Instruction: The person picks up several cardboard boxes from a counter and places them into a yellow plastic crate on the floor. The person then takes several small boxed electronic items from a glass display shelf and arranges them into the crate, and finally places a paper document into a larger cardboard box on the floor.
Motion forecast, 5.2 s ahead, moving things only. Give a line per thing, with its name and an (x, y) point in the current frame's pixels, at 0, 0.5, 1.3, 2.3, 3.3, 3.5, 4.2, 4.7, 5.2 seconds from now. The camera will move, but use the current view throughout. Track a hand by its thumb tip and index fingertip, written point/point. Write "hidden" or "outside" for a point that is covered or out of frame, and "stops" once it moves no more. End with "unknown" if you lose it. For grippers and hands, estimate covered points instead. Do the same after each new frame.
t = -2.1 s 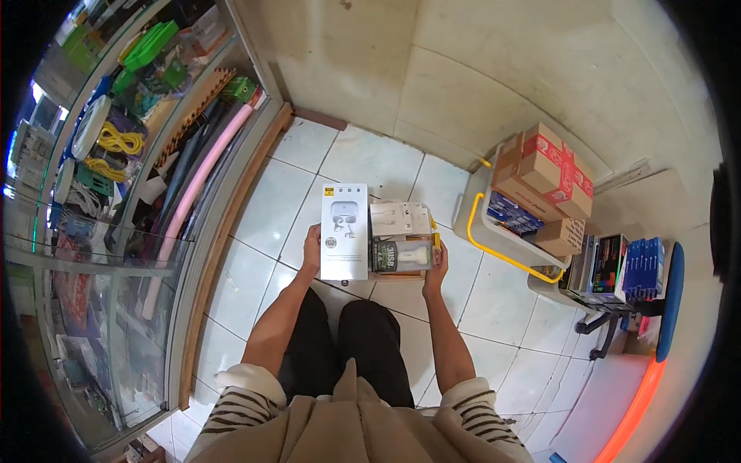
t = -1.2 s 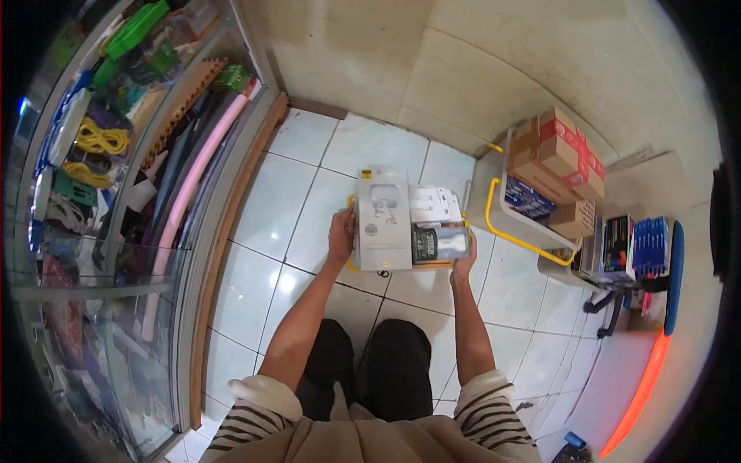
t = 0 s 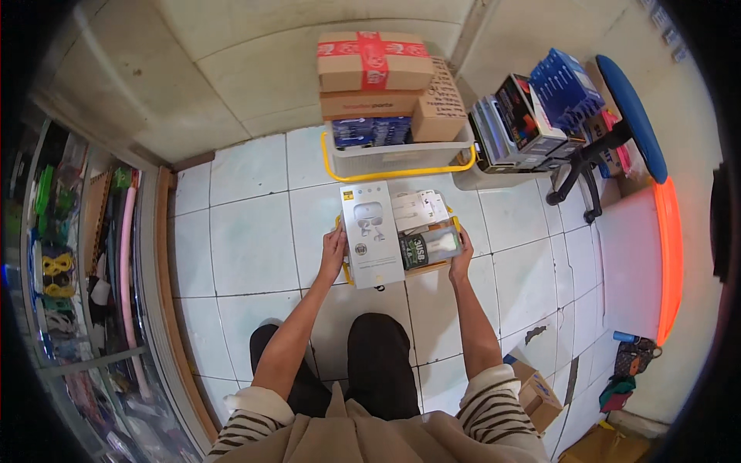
small yellow-trimmed plastic crate of goods: (401, 241) (434, 225) (428, 216) (428, 216) (428, 216) (428, 216) hidden hidden hidden
white earbuds box: (372, 234) (412, 221) (418, 212) (441, 187) (441, 187) (441, 187) hidden hidden hidden
left hand: (344, 236)/(341, 222) (387, 218)/(376, 203) (422, 226)/(393, 203) (242, 362)/(231, 362) (271, 386)/(268, 386) (299, 421)/(299, 421) (327, 428)/(330, 424) (344, 424)/(345, 420) (392, 437)/(392, 431)
right hand: (455, 231)/(456, 222) (484, 216)/(485, 205) (455, 232)/(488, 225) (415, 305)/(422, 303) (350, 263)/(354, 260) (319, 258)/(323, 253) (348, 228)/(343, 217) (306, 268)/(308, 260) (262, 307)/(264, 301)

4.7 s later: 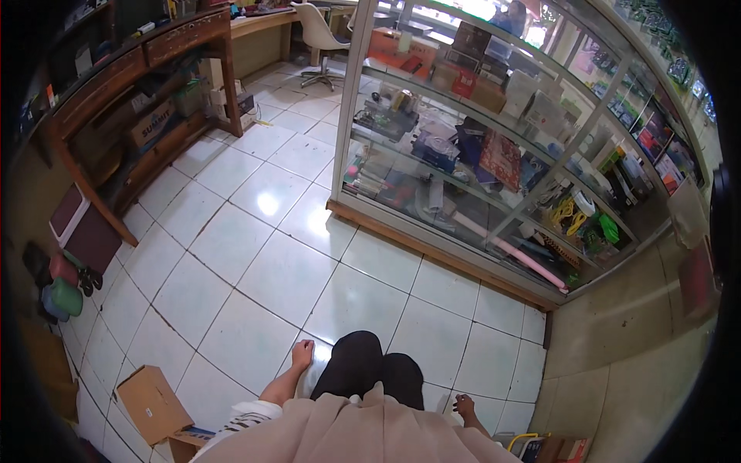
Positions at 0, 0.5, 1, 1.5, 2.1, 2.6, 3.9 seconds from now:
open Summit cardboard box: (189, 446) (189, 446) (189, 446) (189, 446) (203, 414) (364, 297) (519, 313)
left hand: (311, 341)/(311, 342) (280, 374)/(280, 374) (252, 413)/(250, 405) outside outside (301, 324)/(293, 304) (475, 303)/(455, 271)
right hand: (456, 394)/(456, 396) (446, 350)/(446, 350) (384, 315)/(380, 314) (233, 441)/(216, 425) (245, 410)/(221, 391) (421, 331)/(434, 301) (526, 346)/(544, 343)

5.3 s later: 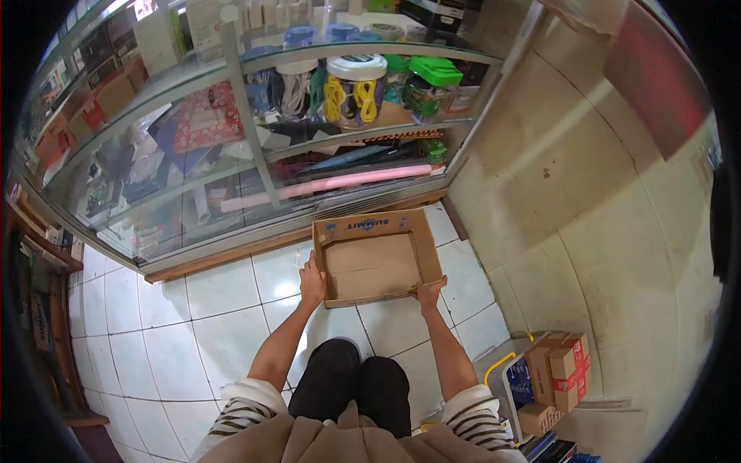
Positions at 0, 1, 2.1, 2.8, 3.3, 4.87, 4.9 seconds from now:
slim white box with blue text: hidden outside outside outside (474, 5) (341, 266) (341, 264)
left hand: (321, 274)/(311, 251) (338, 270)/(329, 243) (442, 21)/outside outside (471, 39)/(456, 34) (349, 285)/(337, 268) (351, 284)/(339, 265)
right hand: (416, 282)/(444, 273) (445, 286)/(448, 275) (483, 38)/(485, 26) outside (503, 37)/(508, 37) (353, 285)/(351, 269) (353, 283)/(352, 269)

